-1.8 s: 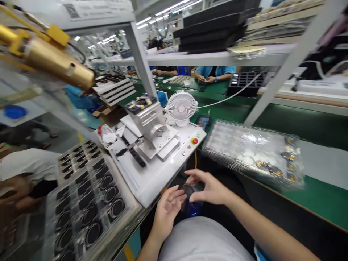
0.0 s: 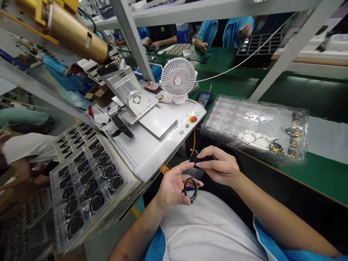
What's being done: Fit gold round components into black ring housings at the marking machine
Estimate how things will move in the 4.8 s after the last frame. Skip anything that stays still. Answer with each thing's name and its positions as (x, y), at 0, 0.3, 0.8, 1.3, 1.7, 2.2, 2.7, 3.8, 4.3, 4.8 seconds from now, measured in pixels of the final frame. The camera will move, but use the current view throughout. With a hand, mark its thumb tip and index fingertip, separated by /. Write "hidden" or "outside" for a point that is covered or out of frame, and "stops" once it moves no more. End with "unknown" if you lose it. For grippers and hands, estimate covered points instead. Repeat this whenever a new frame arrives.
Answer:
black ring housing: (190, 188) (183, 190) (172, 193) (163, 180) (162, 190) (184, 186) (185, 185) (173, 181) stops
gold and black round component: (195, 161) (179, 164) (163, 167) (158, 166) (155, 170) (172, 159) (179, 163) (172, 179) stops
left hand: (189, 206)/(192, 164) (187, 207)/(184, 169) (173, 210)/(174, 169) (161, 188)/(166, 165) (163, 202)/(160, 168) (190, 194)/(179, 166) (189, 194)/(184, 173) (177, 191)/(167, 173) (179, 193)/(167, 173) (178, 190)/(166, 173)
right hand: (203, 165)/(195, 169) (189, 166)/(178, 159) (176, 166)/(171, 165) (172, 143)/(173, 144) (173, 122)/(179, 120) (171, 161)/(173, 160) (176, 169)/(179, 165) (173, 182)/(179, 172) (173, 181)/(179, 171) (167, 182)/(178, 178)

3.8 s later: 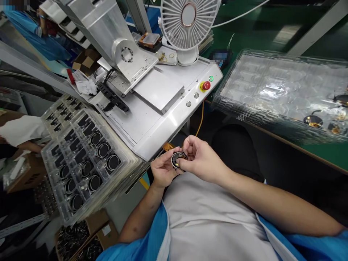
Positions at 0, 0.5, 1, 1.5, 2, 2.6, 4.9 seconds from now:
black ring housing: (179, 161) (179, 160) (179, 159) (173, 154) (172, 156) (171, 152) hidden
black ring housing: (96, 138) (96, 138) (96, 138) (96, 138) (96, 138) (96, 138) (46, 131)
gold and black round component: (179, 161) (179, 160) (179, 159) (173, 154) (172, 156) (171, 152) hidden
left hand: (183, 171)/(171, 152) (185, 173)/(171, 152) (184, 170)/(170, 152) (177, 161)/(167, 147) (181, 165)/(163, 142) (179, 158)/(159, 139) (65, 137)/(73, 141)
right hand: (179, 163)/(185, 151) (179, 162)/(186, 150) (171, 162)/(184, 157) (168, 155)/(179, 149) (180, 85)/(186, 88) (171, 154)/(180, 155) outside

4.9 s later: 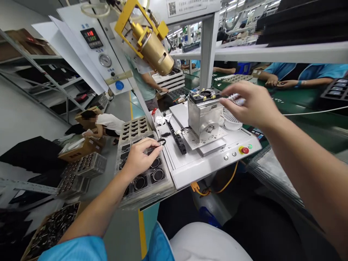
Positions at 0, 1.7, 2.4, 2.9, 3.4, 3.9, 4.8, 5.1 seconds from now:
black ring housing: (206, 94) hidden (226, 202) (215, 199) (218, 205) (221, 205) (217, 205) (208, 192)
black ring housing: (161, 142) (196, 94) (196, 94) hidden hidden hidden hidden hidden
gold and black round component: outside outside outside outside outside outside (225, 183) (214, 176)
left hand: (161, 147)/(161, 150) (208, 224)/(218, 207) (229, 213)/(226, 195) (218, 203)/(215, 192) (221, 212)/(219, 197) (224, 211)/(222, 199) (217, 217)/(218, 182) (209, 198)/(211, 179)

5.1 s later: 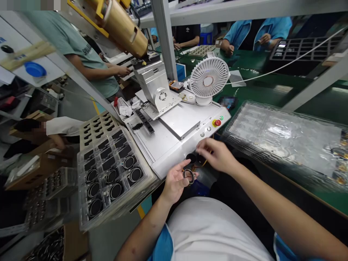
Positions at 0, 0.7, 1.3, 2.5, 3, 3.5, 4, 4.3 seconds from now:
black ring housing: (188, 176) (196, 191) (195, 189) (188, 180) (188, 183) (188, 181) (189, 179) (184, 170)
gold and black round component: (191, 159) (180, 177) (185, 167) (192, 178) (192, 181) (192, 179) (193, 177) (188, 171)
left hand: (189, 184)/(190, 162) (211, 210)/(188, 162) (207, 206)/(194, 169) (192, 190)/(184, 170) (192, 195)/(181, 173) (191, 194)/(179, 173) (193, 188)/(182, 171) (187, 178)/(182, 164)
right hand: (197, 148)/(201, 151) (196, 158)/(196, 159) (191, 165)/(194, 164) (188, 182)/(197, 176) (188, 183)/(193, 174) (185, 182)/(193, 172) (184, 180)/(195, 180) (187, 138)/(196, 141)

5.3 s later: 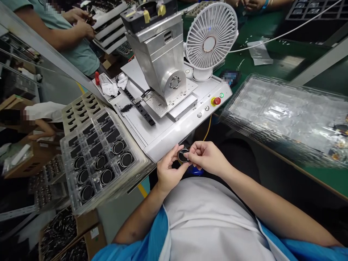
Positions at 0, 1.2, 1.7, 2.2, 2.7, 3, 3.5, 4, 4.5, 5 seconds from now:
black ring housing: (150, 7) (150, 7) (150, 7) (150, 7) (140, 6) hidden hidden hidden (200, 159) (195, 164)
black ring housing: (79, 162) hidden (77, 168) (90, 152) (88, 84) outside (146, 4) outside hidden hidden
left hand: (188, 162)/(177, 144) (166, 173)/(167, 170) (91, 158)/(85, 169) (90, 159)/(93, 161) (90, 99)/(94, 104) (135, 8)/(141, 20) (162, 47)/(148, 11) (167, 174)/(174, 157) (201, 165)/(198, 150) (198, 169)/(194, 156)

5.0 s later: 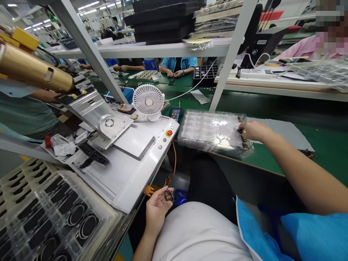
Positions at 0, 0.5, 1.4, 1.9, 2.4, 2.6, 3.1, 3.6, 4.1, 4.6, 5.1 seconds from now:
black ring housing: (169, 196) (176, 199) (155, 198) (159, 208) (174, 203) (173, 204) (158, 196) (161, 199) (162, 198) (160, 197) (160, 196)
gold and black round component: (241, 130) (205, 148) (153, 177) (146, 186) (157, 178) (159, 178) (159, 187) (157, 194) (161, 192) (160, 191) (157, 192)
left hand: (171, 200)/(167, 188) (179, 209)/(173, 187) (153, 206)/(156, 181) (167, 217)/(150, 188) (183, 214)/(167, 183) (182, 216)/(168, 186) (160, 206)/(155, 188) (167, 210)/(154, 191) (169, 210)/(155, 192) (165, 210)/(152, 193) (166, 205)/(154, 191)
right hand: (233, 131)/(243, 128) (206, 149)/(203, 138) (158, 156)/(161, 157) (154, 151)/(161, 152) (161, 176)/(164, 178) (162, 183)/(165, 180) (160, 189)/(168, 189) (160, 200)/(165, 189) (161, 199)/(165, 188) (156, 202)/(165, 192) (152, 199)/(166, 194)

